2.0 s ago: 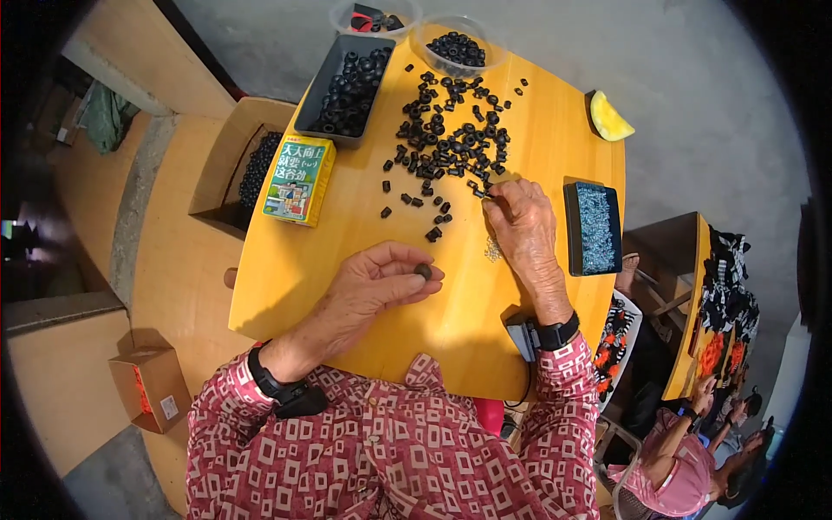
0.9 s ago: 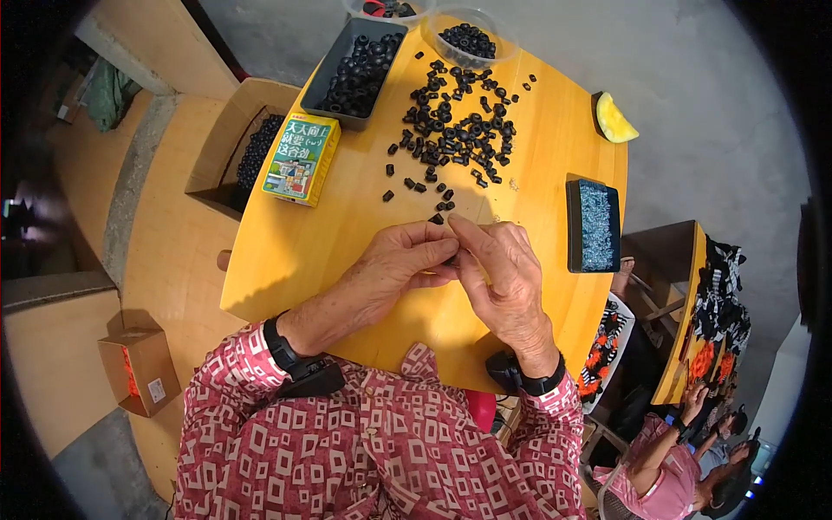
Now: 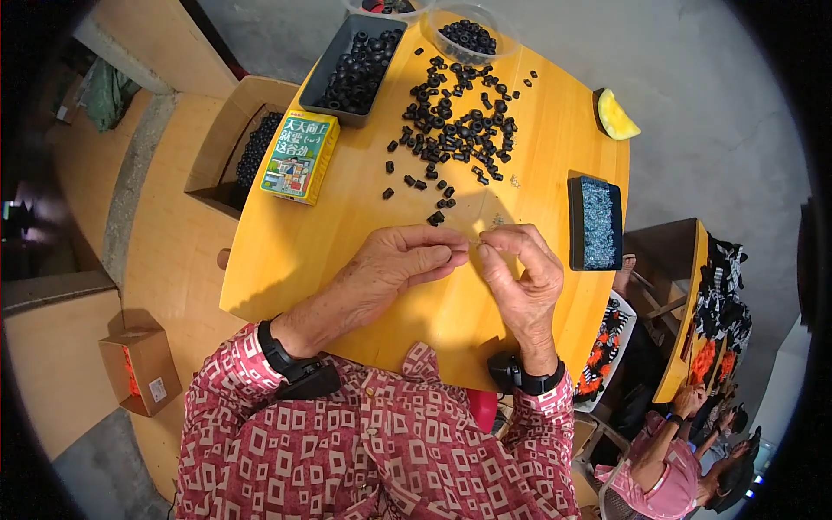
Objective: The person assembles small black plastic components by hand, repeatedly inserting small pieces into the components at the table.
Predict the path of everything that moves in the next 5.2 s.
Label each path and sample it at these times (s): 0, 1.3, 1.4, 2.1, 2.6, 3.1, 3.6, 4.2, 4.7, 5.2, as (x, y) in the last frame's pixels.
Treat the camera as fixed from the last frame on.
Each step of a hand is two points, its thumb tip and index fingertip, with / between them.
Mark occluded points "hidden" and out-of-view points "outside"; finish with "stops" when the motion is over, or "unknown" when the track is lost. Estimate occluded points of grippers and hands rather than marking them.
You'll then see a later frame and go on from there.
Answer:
tiny metal spring: (478, 240) (469, 239) (468, 239) (464, 242) (459, 243) (459, 242) (457, 244) (450, 248) (447, 248) hidden
left hand: (444, 242)/(460, 239) (434, 245)/(444, 232) (431, 241)/(442, 231) (421, 230)/(432, 227) (423, 233)/(434, 228) (428, 239)/(439, 234) (432, 246)/(442, 233) (434, 249)/(442, 233) (431, 244)/(440, 230) (431, 252)/(442, 240)
right hand: (483, 250)/(485, 239) (475, 246)/(477, 240) (474, 246)/(476, 240) (467, 249)/(470, 241) (464, 250)/(466, 242) (464, 250)/(467, 242) (462, 252)/(466, 243) (457, 258)/(460, 246) (456, 259)/(461, 244) (445, 271)/(450, 254)

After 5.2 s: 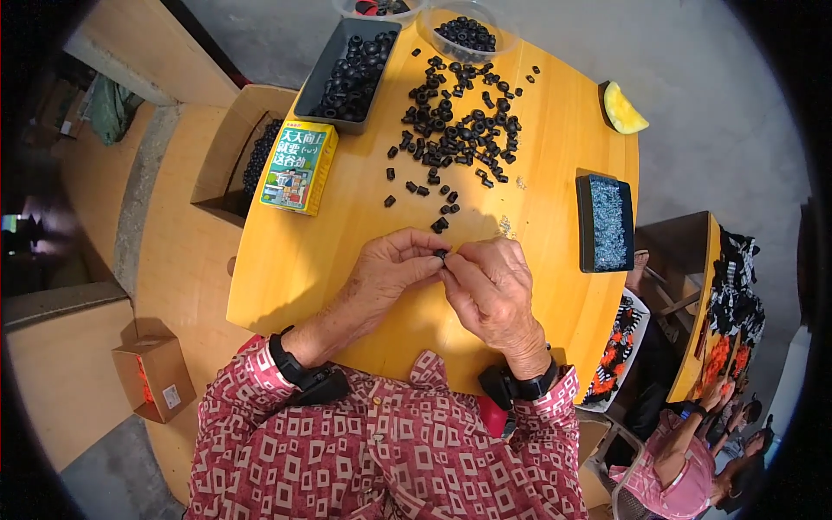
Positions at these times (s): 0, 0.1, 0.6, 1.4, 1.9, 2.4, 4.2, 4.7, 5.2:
small tangle of metal springs: (521, 182) (521, 182) (521, 182) (521, 182) (521, 182) (521, 182) (521, 182) (517, 194) (512, 205)
right hand: (451, 278)/(455, 261) (451, 278)/(454, 261) (508, 225)/(511, 215) (509, 186)/(513, 177) (491, 196)/(493, 186) (546, 193)/(550, 185) (523, 196)/(528, 192) (512, 195)/(517, 191) (519, 210)/(521, 208)

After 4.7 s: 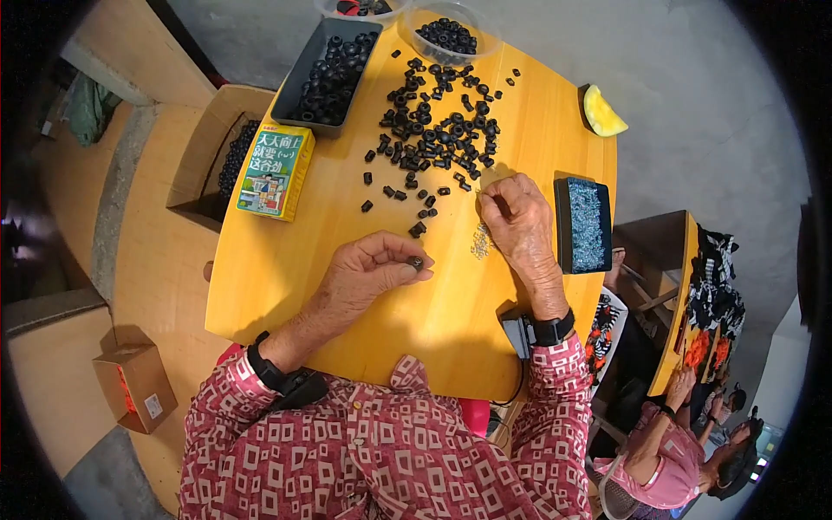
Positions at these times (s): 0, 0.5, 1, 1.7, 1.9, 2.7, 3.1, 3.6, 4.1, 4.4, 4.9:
round black plastic cap: (416, 263) (413, 262) (411, 244) (412, 246) (412, 247) (424, 250) (427, 254) (398, 247) (399, 247) stops
small black plastic insert: (465, 186) (465, 186) (465, 186) (465, 186) (465, 186) (465, 186) (465, 186) (465, 186) (466, 186) (468, 195) (458, 220)
small tangle of metal springs: (490, 197) (489, 209) (419, 265) (423, 261) (424, 262) (434, 267) (437, 268) (424, 254) (412, 242) stops
left hand: (412, 271)/(421, 255) (410, 269)/(419, 253) (407, 252)/(413, 232) (413, 258)/(415, 236) (414, 259)/(415, 237) (426, 266)/(427, 241) (425, 267)/(429, 245) (396, 257)/(401, 236) stops
right hand: (488, 198)/(494, 194) (495, 213)/(498, 211) (432, 274)/(432, 264) (435, 270)/(433, 259) (434, 272)/(436, 258) (445, 275)/(447, 266) (450, 276)/(452, 266) (450, 242)/(452, 234) (474, 192)/(477, 183) (473, 205)/(477, 198) (464, 228)/(461, 216)

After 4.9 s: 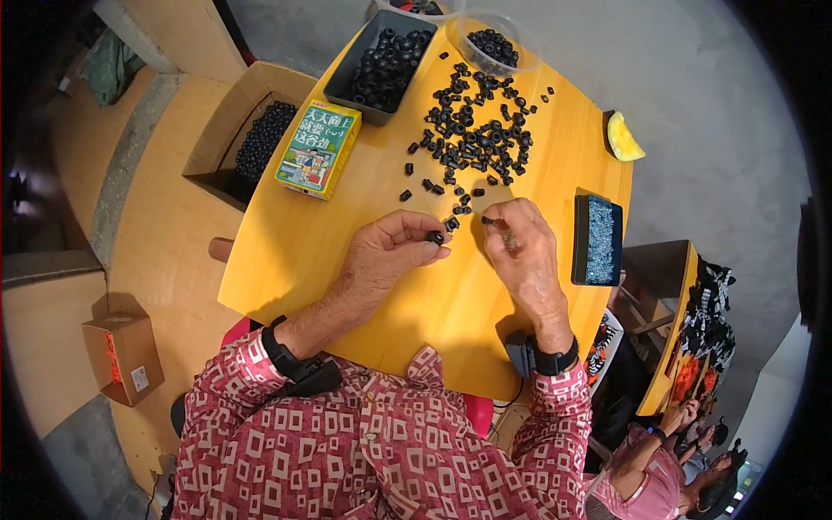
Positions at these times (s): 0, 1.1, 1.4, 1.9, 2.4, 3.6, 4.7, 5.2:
round black plastic cap: (435, 238) (448, 246) (452, 249) (457, 259) (465, 275) (462, 278) (462, 279) (468, 275)
small black plastic insert: (487, 221) (456, 265) (460, 267) (472, 274) (486, 274) (469, 279) (467, 283) hidden
left hand: (431, 247)/(437, 228) (445, 260)/(449, 236) (448, 264)/(453, 241) (453, 269)/(461, 251) (459, 282)/(469, 266) (454, 282)/(463, 269) (457, 275)/(465, 276) (460, 277)/(466, 277)
right hand: (491, 229)/(490, 217) (464, 273)/(464, 255) (460, 276)/(466, 259) (471, 279)/(481, 267) (488, 282)/(494, 267) (474, 286)/(473, 268) (456, 293)/(470, 262) (462, 286)/(474, 260)

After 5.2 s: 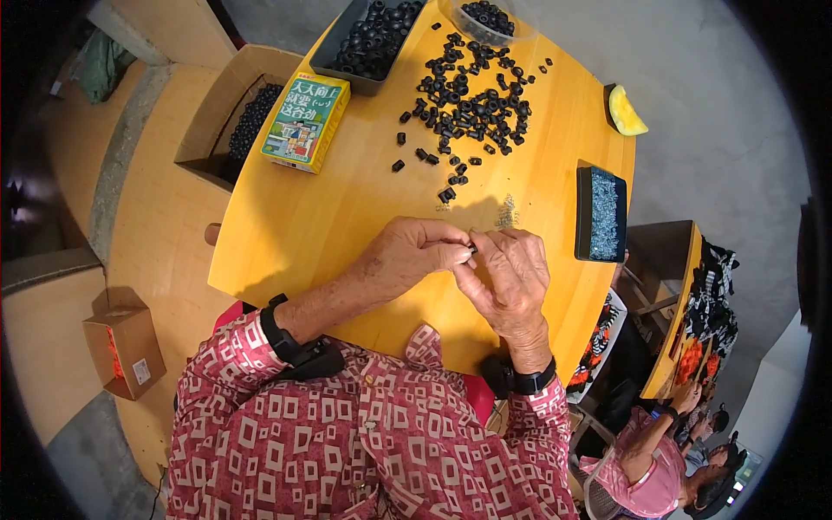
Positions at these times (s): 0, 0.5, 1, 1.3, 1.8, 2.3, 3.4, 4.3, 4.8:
left hand: (461, 252)/(467, 253) (461, 257)/(463, 263) (462, 245)/(470, 253) (462, 248)/(455, 266) (461, 255)/(461, 266) (460, 248)/(459, 263) (459, 255)/(457, 263) (463, 239)/(465, 248) (462, 251)/(459, 265)

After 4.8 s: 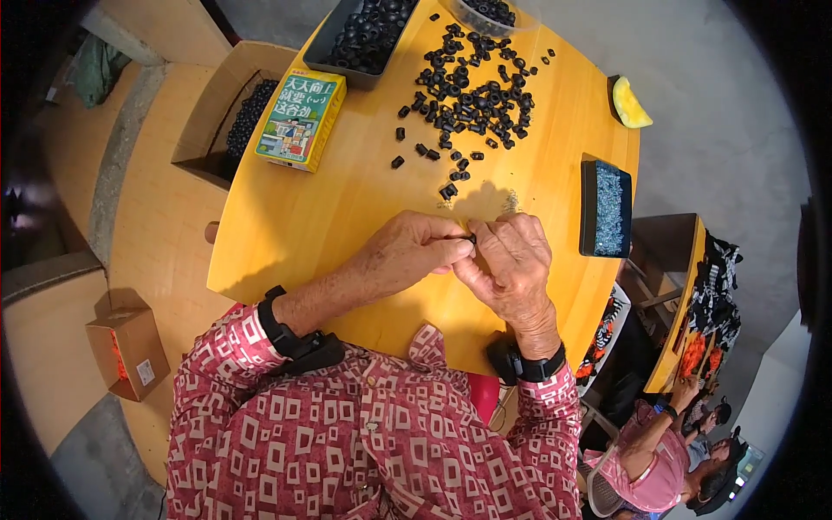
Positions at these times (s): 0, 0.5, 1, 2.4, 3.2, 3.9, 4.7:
small black plastic piece: (446, 194) (446, 194) (446, 194) (446, 194) (446, 194) (456, 177) (487, 198)
small black plastic piece: (452, 188) (452, 188) (452, 188) (452, 188) (452, 188) (466, 174) (511, 188)
left hand: (463, 248)/(460, 262) (457, 250)/(454, 261) (455, 233)/(462, 234) (262, 121)/(268, 98) (297, 210)/(308, 185) (337, 249)/(347, 234) (347, 253)/(356, 239)
right hand: (464, 248)/(474, 225) (458, 252)/(476, 256) (464, 246)/(480, 246) (445, 235)/(448, 211) (467, 266)/(474, 238) (432, 248)/(443, 207) (512, 222)/(522, 198)

